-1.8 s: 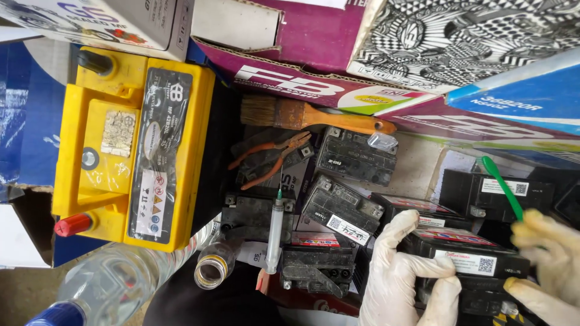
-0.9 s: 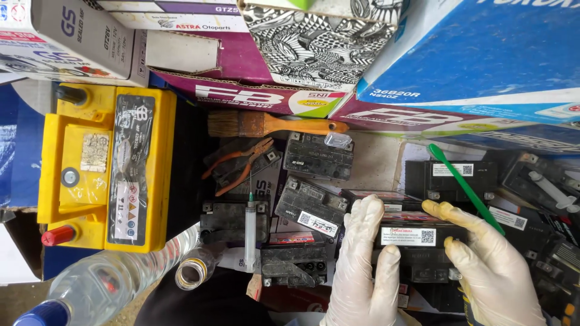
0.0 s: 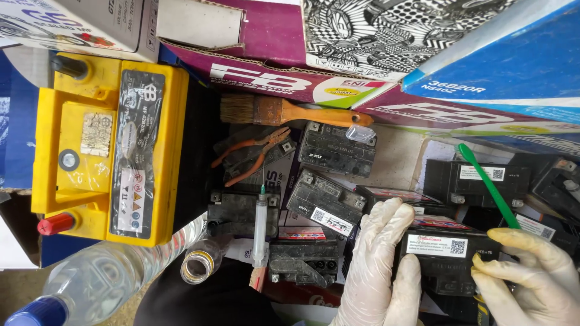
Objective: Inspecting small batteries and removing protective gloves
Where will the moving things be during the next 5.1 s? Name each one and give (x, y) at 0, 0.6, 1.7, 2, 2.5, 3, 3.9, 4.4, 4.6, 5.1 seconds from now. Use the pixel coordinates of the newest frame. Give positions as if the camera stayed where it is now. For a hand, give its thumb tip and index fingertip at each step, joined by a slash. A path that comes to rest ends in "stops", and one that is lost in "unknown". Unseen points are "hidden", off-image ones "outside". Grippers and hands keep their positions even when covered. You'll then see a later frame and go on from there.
small black battery with white QR label: (449, 255) (449, 259) (446, 256) (469, 278) (480, 285) (444, 263) (441, 258) (433, 255) (439, 256) (443, 262)
flat black strip: hidden hidden hidden (468, 271) (466, 293) hidden hidden hidden hidden hidden
left hand: (409, 261)/(405, 212) (416, 251)/(425, 223) (414, 263)/(419, 221) (430, 274)/(469, 264) outside (418, 264)/(409, 214) (421, 271)/(420, 220) (412, 259)/(412, 214) (415, 259)/(418, 220) (409, 258)/(418, 219)
right hand: (471, 266)/(483, 264) (482, 261)/(475, 224) (488, 280)/(503, 252) (515, 294)/(510, 267) (474, 316)/(483, 287) (494, 281)/(479, 259) (475, 265)/(470, 218) (478, 264)/(466, 214) (485, 266)/(472, 218) (500, 275)/(494, 221)

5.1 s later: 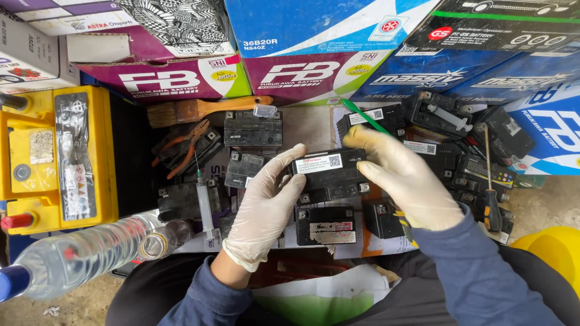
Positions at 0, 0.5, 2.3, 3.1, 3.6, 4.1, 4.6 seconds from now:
small black battery with white QR label: (330, 175) (319, 171) (314, 124) stops
white latex glove: hidden hidden hidden (341, 219) (341, 218) (337, 200) (312, 190)
left hand: (303, 178)/(304, 149) (259, 152)/(238, 118) (366, 234)/(377, 216) (343, 185)/(332, 164) (350, 187)/(356, 171) (341, 185)/(345, 164) (306, 171)/(318, 154)
right hand: (362, 167)/(353, 134) (313, 203)/(304, 144) (393, 257)/(400, 214) (379, 259)/(374, 257) (361, 254)/(363, 235) (366, 192)/(354, 180) (341, 193)/(329, 189)

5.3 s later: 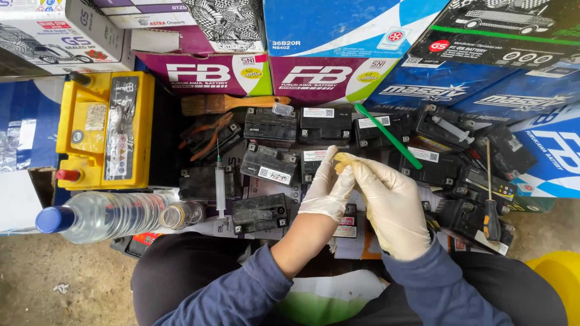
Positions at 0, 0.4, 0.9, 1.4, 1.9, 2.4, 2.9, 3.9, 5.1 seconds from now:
white latex glove: (328, 188) (347, 194) (317, 174) (325, 171) (330, 176) (339, 184) (320, 166) (342, 181) (322, 175)
left hand: (344, 156)/(345, 150) (376, 187)/(371, 162) (323, 152)/(329, 138) (323, 145)/(345, 145) (334, 165)/(343, 153) (346, 181)/(337, 160) (326, 159)/(326, 134) (357, 183)/(353, 145) (262, 165)/(323, 117)
right hand: (352, 163)/(347, 152) (396, 150)/(382, 156) (331, 221)/(332, 197) (351, 211)/(349, 196) (355, 189)/(350, 174) (356, 178)/(353, 178) (335, 195)/(334, 171) (362, 190)/(344, 159) (334, 230)/(338, 196)

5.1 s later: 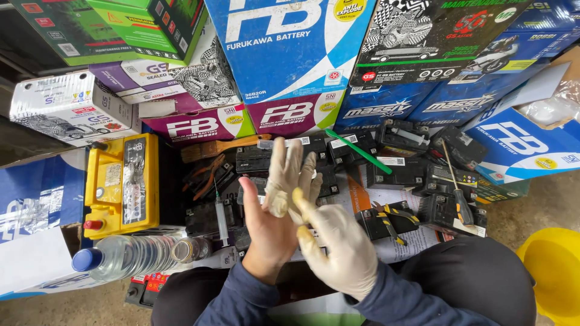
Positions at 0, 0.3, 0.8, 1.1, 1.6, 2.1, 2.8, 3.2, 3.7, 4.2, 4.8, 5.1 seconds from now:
white latex glove: (290, 181) (294, 183) (321, 194) (326, 198) (317, 193) (332, 197) (326, 201) (332, 191) (350, 142) (314, 165) (254, 188) (258, 192)
left hand: (242, 179)/(285, 139) (235, 180)/(284, 138) (278, 187)/(330, 159) (282, 187)/(340, 167) (271, 184)/(329, 162) (285, 189)/(340, 173) (295, 186)/(339, 175) (287, 182)/(330, 185) (318, 183)/(319, 169) (295, 171)/(298, 162) (241, 193)/(232, 194) (330, 227)/(337, 208)
right hand: (309, 224)/(305, 195) (336, 180)/(331, 162) (369, 156)/(355, 159) (374, 157)/(360, 154) (341, 182)/(335, 165) (391, 144)/(375, 145) (358, 173)/(346, 170) (392, 140)/(390, 134) (370, 136)/(364, 134) (369, 132)/(361, 138) (342, 154)/(335, 134) (406, 133)/(375, 120)

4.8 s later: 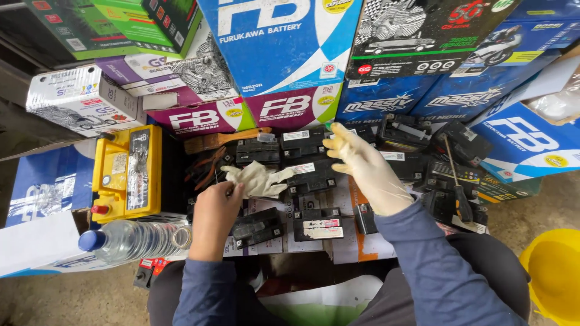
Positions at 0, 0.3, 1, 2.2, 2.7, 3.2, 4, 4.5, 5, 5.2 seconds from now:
yellow-stained latex glove: hidden hidden (389, 170) (368, 180) (362, 180) (346, 181) (336, 190) (333, 192) (320, 183) (336, 176)
left hand: (242, 184)/(234, 185) (325, 218)/(331, 198) (376, 224)/(374, 208) (367, 212)/(350, 190) (346, 198)/(348, 190) (326, 193)/(330, 183) (333, 205)/(335, 197) (321, 198)/(323, 184) (317, 189)/(320, 183) (337, 199)/(338, 189)
right hand: (339, 145)/(334, 127) (402, 124)/(376, 112) (405, 130)/(395, 118) (352, 146)/(348, 141) (347, 164)/(347, 146) (336, 187)/(325, 159) (340, 180)/(315, 171) (327, 222)/(310, 194) (326, 221)/(303, 193) (330, 198)/(321, 173)

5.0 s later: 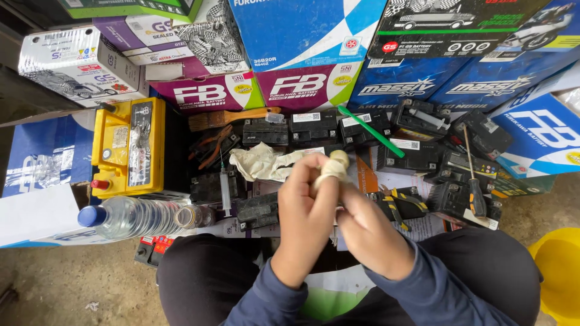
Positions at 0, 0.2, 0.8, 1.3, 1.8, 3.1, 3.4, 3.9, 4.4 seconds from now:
yellow-stained latex glove: (333, 170) (351, 163) (384, 164) (382, 170) (342, 172) (360, 189) (366, 174) (344, 161) (343, 173)
left hand: (330, 176)/(334, 170) (353, 189)/(354, 178) (391, 213)/(386, 190) (341, 173)/(345, 166) (259, 137)/(268, 136) (320, 168)/(329, 167) (305, 160)/(312, 147) (271, 158)/(279, 153) (266, 152)/(274, 145)
right hand: (337, 210)/(314, 179) (343, 186)/(334, 159) (380, 183)/(378, 132) (386, 181)/(379, 130) (368, 192)/(352, 165) (366, 202)/(355, 189) (395, 184)/(382, 169) (355, 158)/(344, 149) (340, 147)/(358, 169)

